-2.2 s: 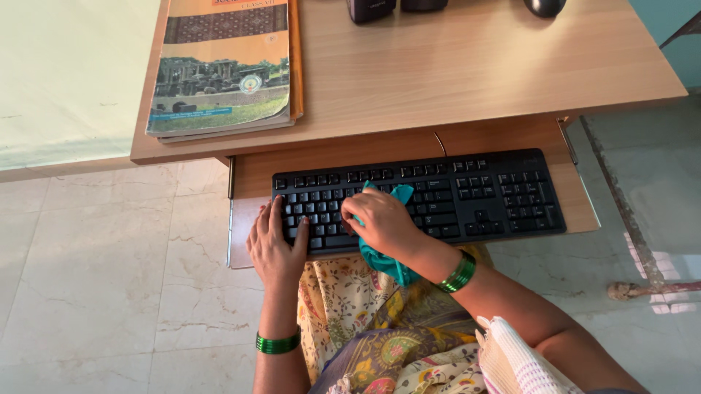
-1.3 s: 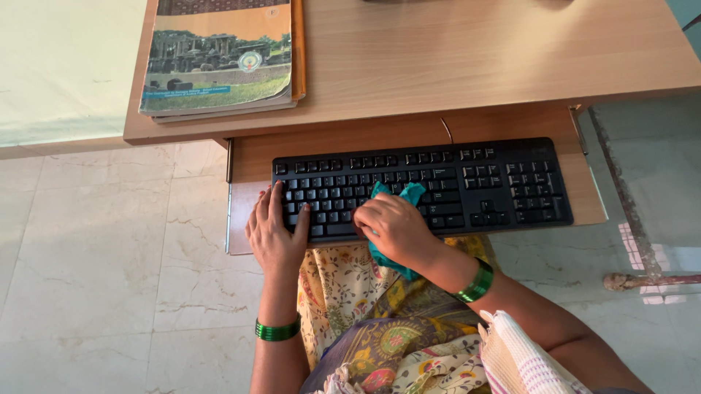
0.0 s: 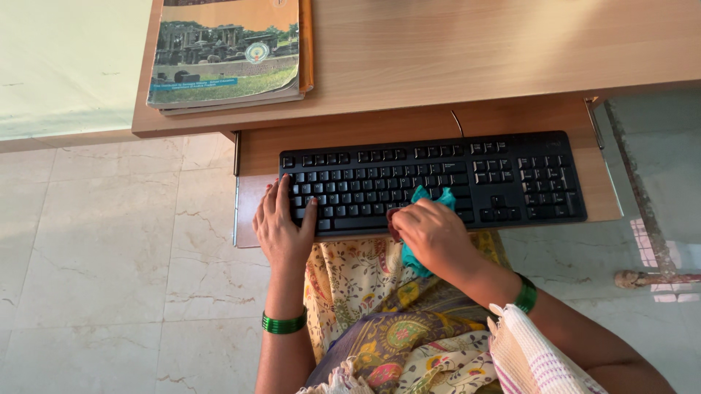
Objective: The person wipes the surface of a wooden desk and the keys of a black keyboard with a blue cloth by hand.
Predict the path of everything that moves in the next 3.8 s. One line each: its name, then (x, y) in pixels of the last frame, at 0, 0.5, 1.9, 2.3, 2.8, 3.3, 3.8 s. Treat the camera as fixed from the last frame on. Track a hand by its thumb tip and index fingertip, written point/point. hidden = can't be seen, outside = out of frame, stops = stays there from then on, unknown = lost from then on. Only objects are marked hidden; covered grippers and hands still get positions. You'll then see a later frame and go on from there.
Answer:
teal blue cloth: (425, 232) (395, 230) (384, 231) (385, 236) (392, 237) (385, 225) (391, 227)
right hand: (398, 229)/(398, 224) (357, 220)/(358, 214) (350, 222)/(355, 222) (348, 203)/(354, 204) (362, 211)/(366, 209) (345, 182)/(349, 181) (357, 196)/(363, 194)

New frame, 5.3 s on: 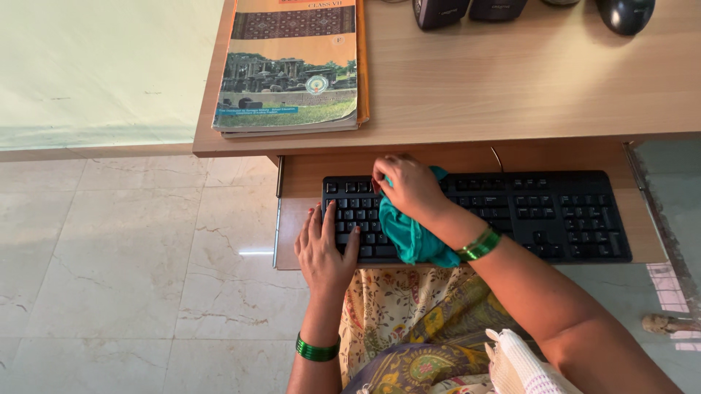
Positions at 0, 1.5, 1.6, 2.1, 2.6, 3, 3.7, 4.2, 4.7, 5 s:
teal blue cloth: (413, 227) (399, 226) (394, 224) (385, 224) (375, 221) (371, 223) (380, 229) (381, 231) (390, 234) (389, 236)
left hand: (355, 228)/(328, 203) (354, 230)/(328, 204) (354, 229)/(328, 203) (355, 229)/(313, 200) (355, 229)/(312, 200) (354, 230)/(311, 201) (354, 229)/(311, 200) (350, 230)/(301, 202) stops
right hand: (377, 179)/(382, 177) (354, 184)/(358, 180) (349, 183)/(352, 180) (339, 184)/(343, 182) (330, 180)/(334, 176) (327, 196)/(329, 192) (327, 204)/(327, 197) (329, 208)/(332, 204) (342, 205)/(345, 199) (346, 207)/(347, 206)

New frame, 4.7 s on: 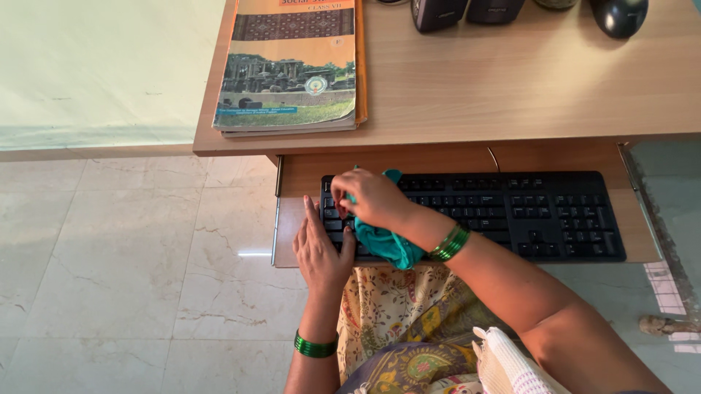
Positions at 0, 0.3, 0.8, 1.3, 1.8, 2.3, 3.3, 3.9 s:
teal blue cloth: (388, 231) (387, 233) (408, 241) (395, 237) (411, 236) (414, 235) (418, 237) (423, 239)
left hand: (347, 230)/(304, 198) (347, 228)/(301, 199) (347, 229)/(302, 198) (347, 229)/(302, 198) (346, 227)/(320, 200) stops
right hand: (340, 203)/(342, 196) (344, 204)/(345, 204) (366, 210)/(366, 203) (351, 206)/(349, 197) (365, 204)/(366, 196) (368, 207)/(371, 201) (373, 203)/(376, 199) (390, 230)/(388, 211)

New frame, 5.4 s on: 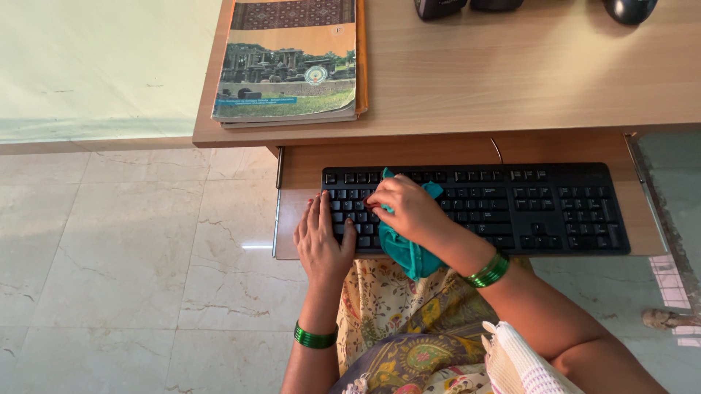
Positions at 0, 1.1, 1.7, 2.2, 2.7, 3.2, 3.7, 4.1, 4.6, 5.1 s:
teal blue cloth: (410, 235) (393, 232) (388, 238) (371, 231) (379, 239) (378, 239) (403, 242) (386, 235) (406, 244) (421, 244)
left hand: (347, 220)/(322, 193) (350, 222)/(309, 190) (348, 221)/(306, 190) (341, 225)/(304, 191) (328, 230)/(302, 191) (325, 232)/(299, 192) (327, 230)/(305, 190) stops
right hand: (373, 208)/(370, 199) (357, 207)/(353, 200) (352, 212)/(349, 207) (329, 207)/(328, 206) (341, 219)/(337, 213) (345, 220)/(342, 216) (365, 222)/(363, 215) (355, 221)/(355, 219) (369, 221)/(368, 215) (384, 222)/(385, 216)

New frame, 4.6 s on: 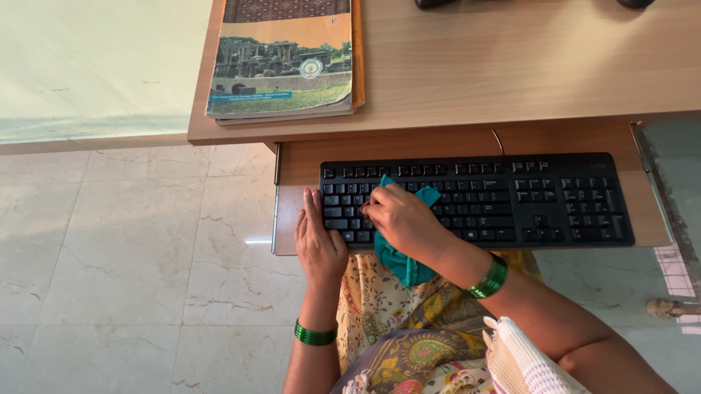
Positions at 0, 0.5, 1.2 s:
teal blue cloth: (406, 243) (421, 243) (411, 238)
right hand: (368, 221)/(368, 214) (383, 222)/(384, 215) (376, 218)/(377, 215)

